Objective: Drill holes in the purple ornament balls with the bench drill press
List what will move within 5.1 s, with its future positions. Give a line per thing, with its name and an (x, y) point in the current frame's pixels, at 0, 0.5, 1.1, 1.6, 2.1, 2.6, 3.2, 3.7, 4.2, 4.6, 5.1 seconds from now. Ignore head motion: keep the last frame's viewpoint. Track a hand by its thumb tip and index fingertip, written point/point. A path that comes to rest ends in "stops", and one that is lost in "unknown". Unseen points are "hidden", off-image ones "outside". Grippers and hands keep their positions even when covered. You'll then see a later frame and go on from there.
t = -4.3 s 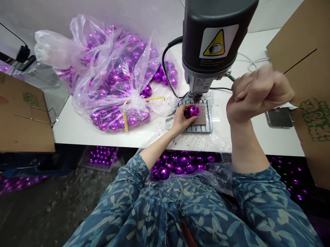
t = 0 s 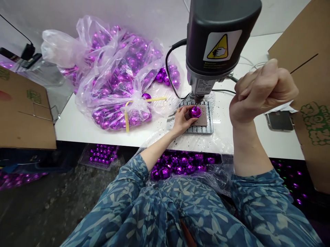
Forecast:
shiny purple ornament ball: hidden hidden hidden hidden hidden (162, 87) (191, 109) (191, 109) (190, 108) (195, 113) (196, 112)
drill press feed lever: (237, 81) (235, 85) (245, 65) (245, 62) (247, 61) (247, 61) (246, 64) (246, 66) (245, 62) (244, 60) (243, 66)
left hand: (197, 119)/(195, 108) (197, 118)/(194, 108) (199, 125)/(194, 115) (174, 115)/(177, 114) unknown
right hand: (277, 63)/(256, 96) (250, 88)/(245, 104) unknown

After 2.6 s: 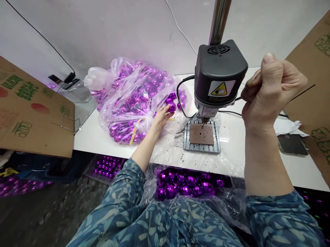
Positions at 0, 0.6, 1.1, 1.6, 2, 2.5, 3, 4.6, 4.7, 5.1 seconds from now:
shiny purple ornament ball: (171, 108) (197, 128) (197, 128) (196, 127) (201, 131) (201, 131) (201, 131) hidden hidden hidden
drill press feed lever: (242, 97) (241, 100) (241, 101) (241, 95) (241, 93) (240, 100) (235, 110) hidden hidden (239, 102)
left hand: (171, 104)/(169, 106) (199, 132)/(193, 124) (201, 133)/(193, 125) (199, 131)/(193, 124) (202, 137)/(198, 128) (204, 135)/(199, 127) (204, 135)/(199, 127) (185, 136)/(186, 134) (176, 114)/(175, 111) (172, 110)/(169, 105)
right hand: (275, 48)/(253, 85) (288, 62)/(257, 86) (288, 64)/(259, 87) (269, 33)/(254, 74) (267, 37)/(253, 68) (268, 53)/(257, 81) (262, 98)/(249, 118) unknown

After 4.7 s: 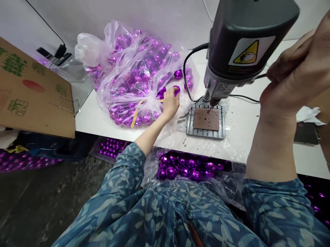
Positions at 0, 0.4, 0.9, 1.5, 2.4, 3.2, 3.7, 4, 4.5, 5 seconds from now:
shiny purple ornament ball: (176, 91) (173, 91) (198, 115) (208, 116) (208, 116) (207, 133) hidden hidden hidden hidden
shiny purple ornament ball: hidden hidden (191, 86) (191, 86) (191, 86) (191, 86) (191, 86) (185, 91) (176, 99) (203, 114)
drill press feed lever: hidden (270, 76) (269, 78) (268, 79) (257, 91) (270, 75) (270, 73) (272, 72) (272, 72) (273, 75)
left hand: (181, 97)/(180, 93) (177, 92)/(174, 87) (197, 113)/(193, 110) (211, 121)/(206, 111) (210, 121)/(207, 111) (212, 141)/(211, 134) (184, 112)/(185, 114) unknown

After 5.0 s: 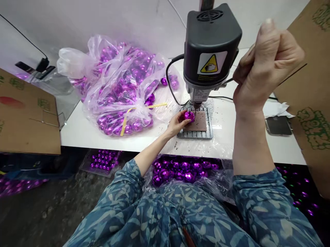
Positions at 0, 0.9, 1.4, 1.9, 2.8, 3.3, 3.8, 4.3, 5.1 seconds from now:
shiny purple ornament ball: (175, 84) (175, 84) (175, 84) (175, 84) (175, 84) (175, 84) (170, 87) (173, 118) (192, 116)
drill press feed lever: (234, 79) (231, 85) (229, 91) (227, 96) (234, 77) (233, 75) (235, 74) (233, 76) (234, 78)
left hand: (192, 120)/(188, 110) (199, 124)/(193, 113) (199, 124)/(193, 113) (199, 124)/(193, 113) (205, 191)/(211, 180) (172, 87)/(173, 84) (171, 86)/(170, 85) (170, 115)/(171, 113) (195, 120)/(189, 111)
right hand: (285, 19)/(249, 63) (267, 45)/(245, 83) (247, 88)/(242, 106) (240, 99)/(236, 112) (266, 19)/(263, 54) outside/(249, 61) (269, 7)/(248, 63) outside/(250, 59) (286, 6)/(250, 60)

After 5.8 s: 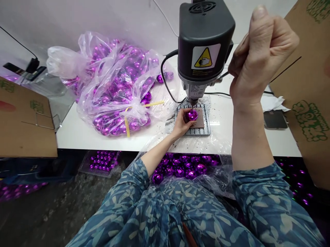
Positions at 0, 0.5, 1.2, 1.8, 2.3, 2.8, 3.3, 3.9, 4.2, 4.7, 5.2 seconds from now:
shiny purple ornament ball: hidden (146, 98) (146, 98) (146, 98) (146, 98) (146, 98) (144, 92) (171, 113) (184, 113) (193, 115) (192, 115)
drill press feed lever: (229, 73) (227, 77) (223, 85) (224, 89) (226, 78) (226, 76) (226, 74) (226, 75) (228, 76) (228, 76) (224, 83)
left hand: (197, 121)/(190, 110) (196, 122)/(191, 111) (196, 122)/(191, 111) (196, 122)/(191, 111) (195, 121)/(187, 111) (192, 178)/(198, 165) (152, 95)/(154, 91) (172, 111)/(170, 106) (188, 116)/(182, 109) (195, 120)/(189, 111) (197, 120)/(190, 111)
right hand: outside/(248, 50) (267, 20)/(245, 65) (249, 71)/(245, 98) (235, 95)/(233, 105) (253, 44)/(241, 79) unknown

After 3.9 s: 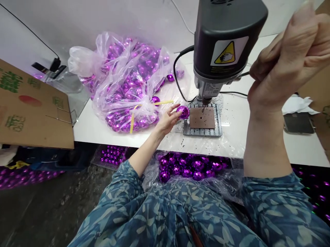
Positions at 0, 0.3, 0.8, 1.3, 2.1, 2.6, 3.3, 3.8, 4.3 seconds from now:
shiny purple ornament ball: (182, 113) (196, 113) (205, 115) (204, 115) (204, 114) (200, 126) hidden hidden hidden
shiny purple ornament ball: (155, 101) (155, 101) (155, 101) (155, 101) (155, 101) (155, 101) (156, 98) (175, 108) (198, 111)
drill press feed lever: (250, 73) (252, 74) (252, 74) (247, 82) (245, 88) (252, 68) (252, 67) (253, 68) (254, 71)
left hand: (182, 110)/(180, 105) (198, 116)/(192, 108) (206, 121)/(200, 110) (207, 121)/(201, 110) (208, 121)/(201, 110) (205, 133)/(202, 125) (161, 102)/(163, 97) (174, 105)/(178, 105) (201, 116)/(196, 107)
right hand: (316, 6)/(270, 57) (319, 5)/(272, 59) (318, 11)/(272, 60) (292, 55)/(267, 91) (250, 100)/(246, 110) outside/(271, 53) outside/(269, 55) outside/(270, 53) outside/(271, 58)

